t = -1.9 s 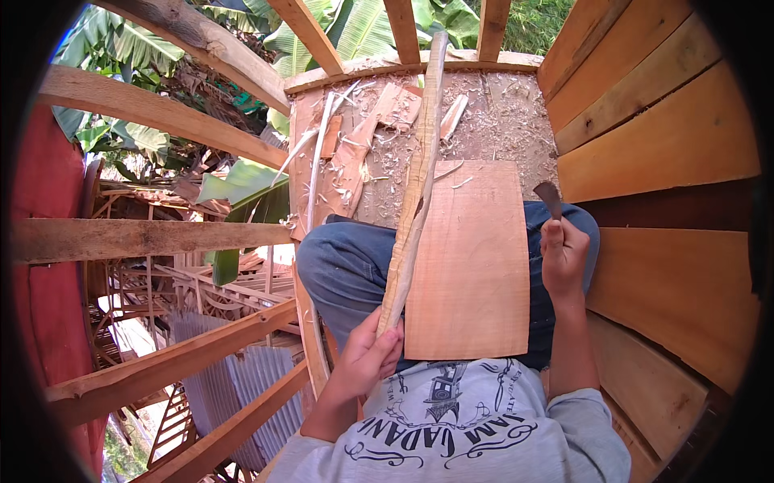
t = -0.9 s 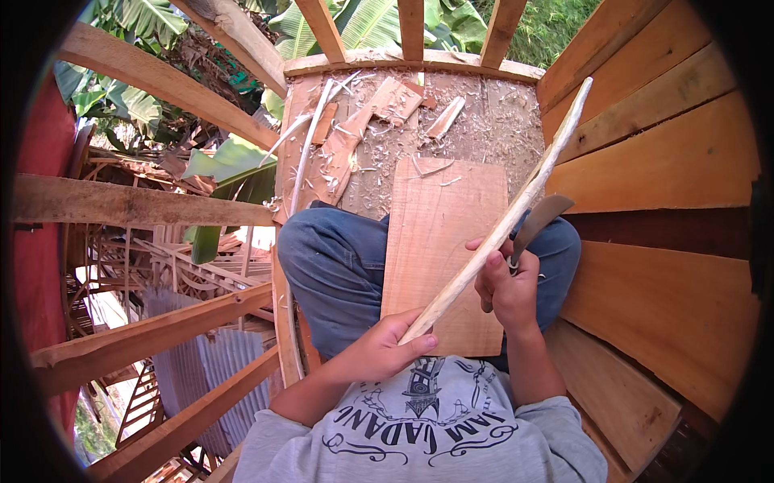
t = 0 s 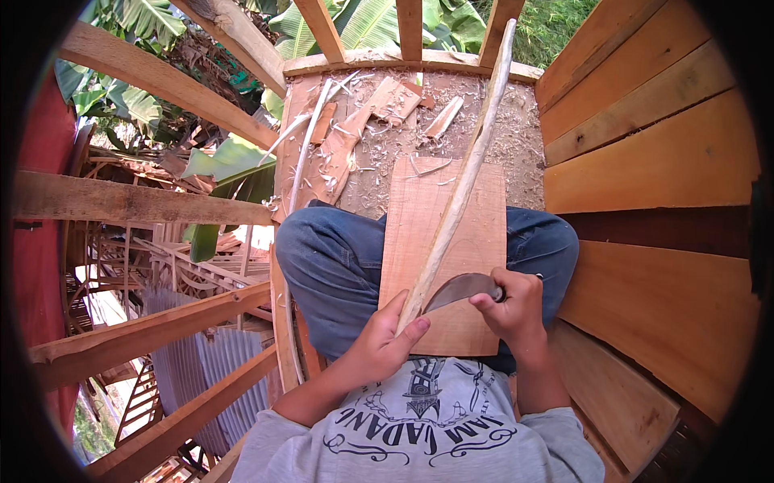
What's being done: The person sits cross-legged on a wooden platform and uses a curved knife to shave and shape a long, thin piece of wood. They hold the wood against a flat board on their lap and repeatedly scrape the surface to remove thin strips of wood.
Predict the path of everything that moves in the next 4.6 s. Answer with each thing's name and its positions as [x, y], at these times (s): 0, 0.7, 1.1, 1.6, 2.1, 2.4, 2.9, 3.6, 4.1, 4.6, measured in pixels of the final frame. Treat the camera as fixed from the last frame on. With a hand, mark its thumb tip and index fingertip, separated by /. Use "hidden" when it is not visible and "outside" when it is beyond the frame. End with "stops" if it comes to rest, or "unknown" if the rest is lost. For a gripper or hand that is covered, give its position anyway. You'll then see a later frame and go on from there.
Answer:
long pale wooden stick: [462, 193] [479, 210] [462, 196] [448, 198] [511, 242] [447, 199] [506, 249] [459, 226] [504, 248] [466, 231]
curved knife: [472, 286] [480, 269] [445, 303] [535, 221] [556, 189] [477, 272] [588, 189] [474, 254] [553, 211] [478, 251]
left hand: [430, 322]/[431, 314] [443, 343]/[440, 324] [432, 335]/[433, 317] [426, 334]/[423, 335] [454, 369]/[449, 357] [420, 315]/[413, 315] [441, 356]/[430, 347] [438, 343]/[425, 331] [450, 353]/[443, 345] [433, 338]/[429, 333]
right hand: [460, 299]/[499, 296] [462, 286]/[515, 270] [431, 319]/[484, 294] [530, 229]/[542, 248] [552, 195]/[552, 227] [471, 283]/[506, 285] [584, 195]/[582, 232] [462, 258]/[508, 257] [536, 221]/[530, 251] [469, 265]/[509, 265]

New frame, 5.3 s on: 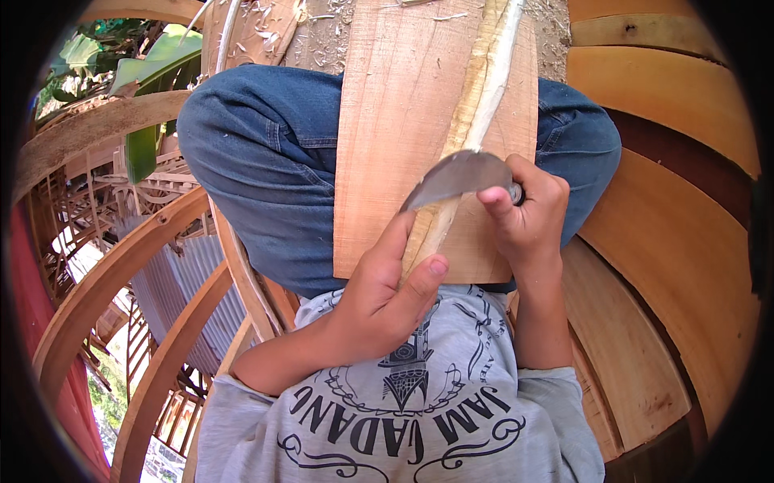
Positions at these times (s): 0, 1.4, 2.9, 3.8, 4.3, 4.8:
long pale wooden stick: [474, 115] [496, 138] [514, 142] [493, 139] stops
curved knife: [469, 173] [481, 228] [586, 124] [517, 158] [529, 154] [534, 151]
left hand: [444, 260]/[445, 236] [452, 257]/[462, 219] [428, 261]/[441, 240] [424, 237]/[421, 268] [423, 243]/[416, 271] [429, 248]/[420, 274]
right hand: [462, 193]/[514, 200] [484, 212]/[524, 200] [555, 162]/[541, 185] [489, 199]/[502, 185] [510, 188]/[513, 185] [512, 187]/[516, 183]

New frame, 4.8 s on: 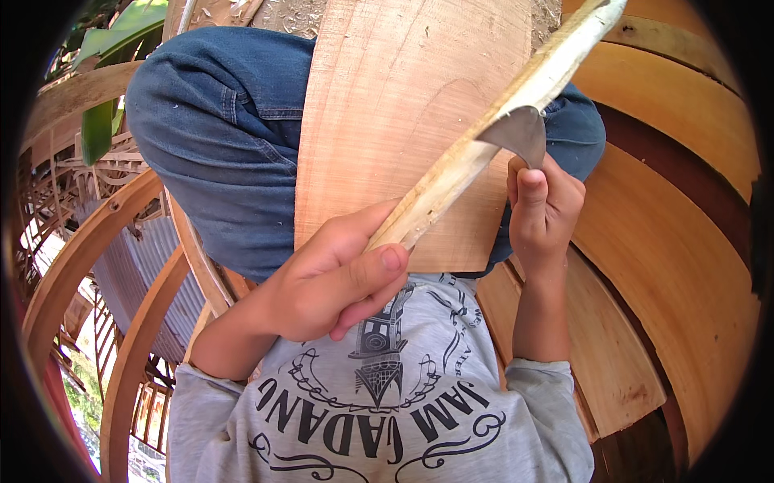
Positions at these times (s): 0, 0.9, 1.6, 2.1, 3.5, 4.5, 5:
long pale wooden stick: [496, 123] [509, 130] [507, 123] [513, 116] [429, 82] [353, 74] [346, 74]
curved knife: [524, 136] [544, 137] [469, 189] [479, 165] [552, 123] [446, 44] [332, 100]
left hand: [412, 243]/[396, 267] [423, 243]/[407, 265] [418, 248]/[403, 263] [420, 238]/[399, 262] [341, 206]/[321, 197] [269, 240]/[261, 243] [273, 229]/[259, 243]
right hand: [499, 174]/[498, 168] [513, 171]/[500, 175] [483, 185]/[488, 168] [493, 168]/[490, 163] [544, 155]/[521, 180] [444, 70]/[496, 99] [340, 129]/[419, 141]

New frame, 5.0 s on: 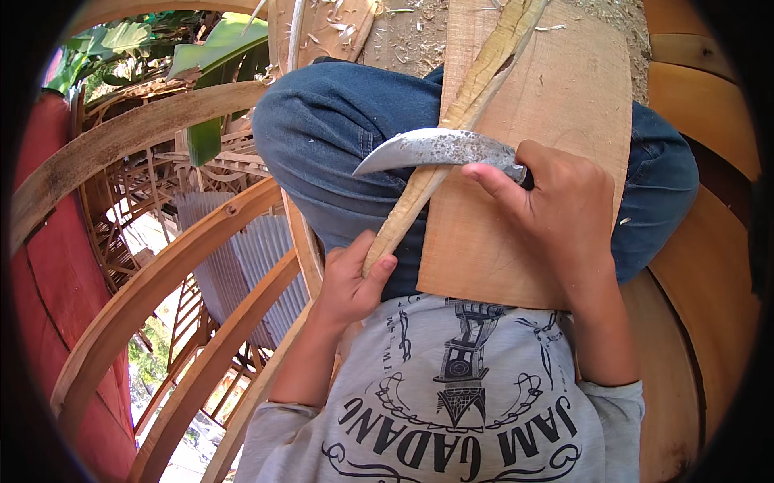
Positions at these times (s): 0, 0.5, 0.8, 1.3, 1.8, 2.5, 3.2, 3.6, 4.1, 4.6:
long pale wooden stick: [463, 115] [476, 119] [463, 106] [518, 126] [552, 114] [617, 215] [607, 168] [629, 222] [622, 213] [497, 139]
curved knife: [457, 147] [669, 51] [478, 140] [713, 72] [674, 73] [694, 182] [578, 212] [734, 156] [675, 189] [735, 150]
left hand: [396, 256]/[380, 265] [396, 261]/[382, 268] [402, 250]/[391, 254] [421, 249]/[400, 250] [410, 268]/[404, 253] [526, 316]/[517, 254] [560, 270]/[546, 232] [555, 296]/[532, 263] [552, 289]/[533, 257] [448, 247]/[430, 236]
right hand: [466, 177]/[534, 188] [658, 82]/[666, 113] [498, 165]/[559, 178] [708, 98]/[707, 152] [663, 70]/[590, 78] [628, 186]/[581, 201] [570, 254]/[610, 250] [722, 180]/[701, 223] [658, 221]/[658, 237] [724, 168]/[701, 209]

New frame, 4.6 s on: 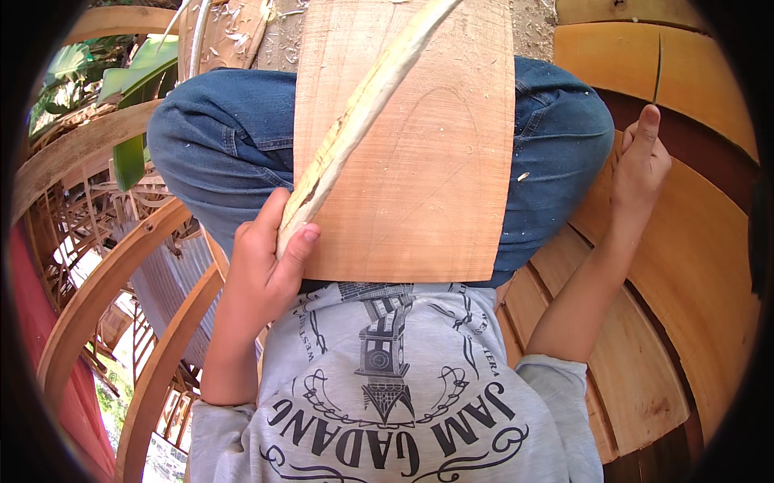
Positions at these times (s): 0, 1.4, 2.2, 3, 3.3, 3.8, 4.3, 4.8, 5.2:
long pale wooden stick: [360, 111] [374, 116] [389, 116] [377, 114] [379, 108] [377, 109] [376, 105] [374, 104] [395, 121]
curved knife: [657, 82] [515, 25] [543, 6] [439, 59] outside [466, 26] [464, 19] [518, 3] outside
left hand: [318, 225]/[307, 219] [311, 250]/[297, 232] [310, 242]/[298, 231] [314, 235]/[299, 226] [313, 233]/[298, 226] [317, 229]/[298, 224] [318, 225]/[302, 219] [318, 230]/[301, 222] [311, 238]/[302, 222]
right hand: [644, 102]/[624, 153] [524, 60]/[552, 105] [541, 42]/[558, 98] [460, 74]/[513, 114] [545, 35]/[549, 90] [463, 54]/[523, 88] [460, 46]/[515, 91] [516, 37]/[538, 92] outside/[586, 64]

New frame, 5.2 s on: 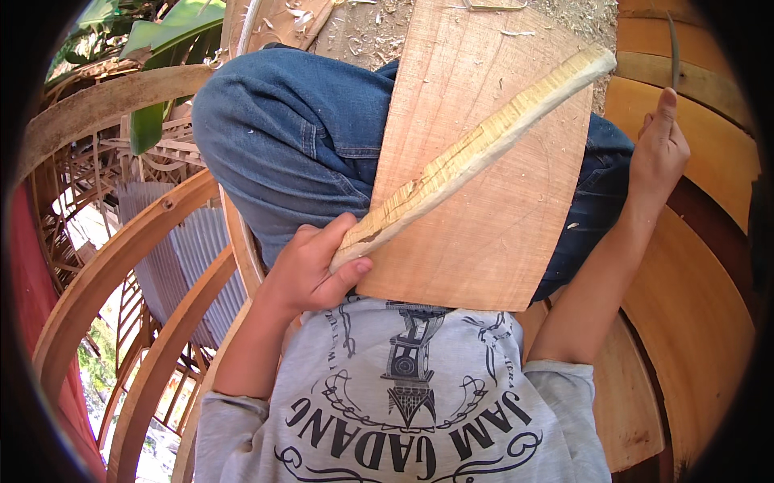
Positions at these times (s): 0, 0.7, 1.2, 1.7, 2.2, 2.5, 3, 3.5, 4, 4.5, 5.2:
long pale wooden stick: [472, 152] [454, 135] [439, 137] [447, 131] [432, 137] [428, 130] [425, 129] [411, 134] [430, 137] [415, 162] [409, 131]
curved knife: [675, 63] [684, 75] [502, 99] [535, 70] [458, 125] [449, 148] [504, 66] [513, 54] [611, 69] [562, 35] outside
left hand: [371, 255]/[358, 234] [373, 262]/[360, 235] [370, 278]/[367, 219] [374, 277]/[372, 214] [373, 284]/[375, 211] [371, 286]/[369, 214] [374, 289]/[344, 244] [364, 285]/[367, 218] [378, 275]/[377, 210] [400, 233]/[395, 211] [423, 217]/[402, 179]
right hand: [655, 82]/[643, 135] [667, 97]/[646, 143] [505, 118]/[563, 140] [516, 111]/[553, 139] [486, 119]/[539, 135] [481, 137]/[529, 134] [504, 109]/[539, 125] [514, 96]/[536, 125] [618, 91]/[587, 129] [597, 68]/[588, 108] [515, 31]/[525, 11]

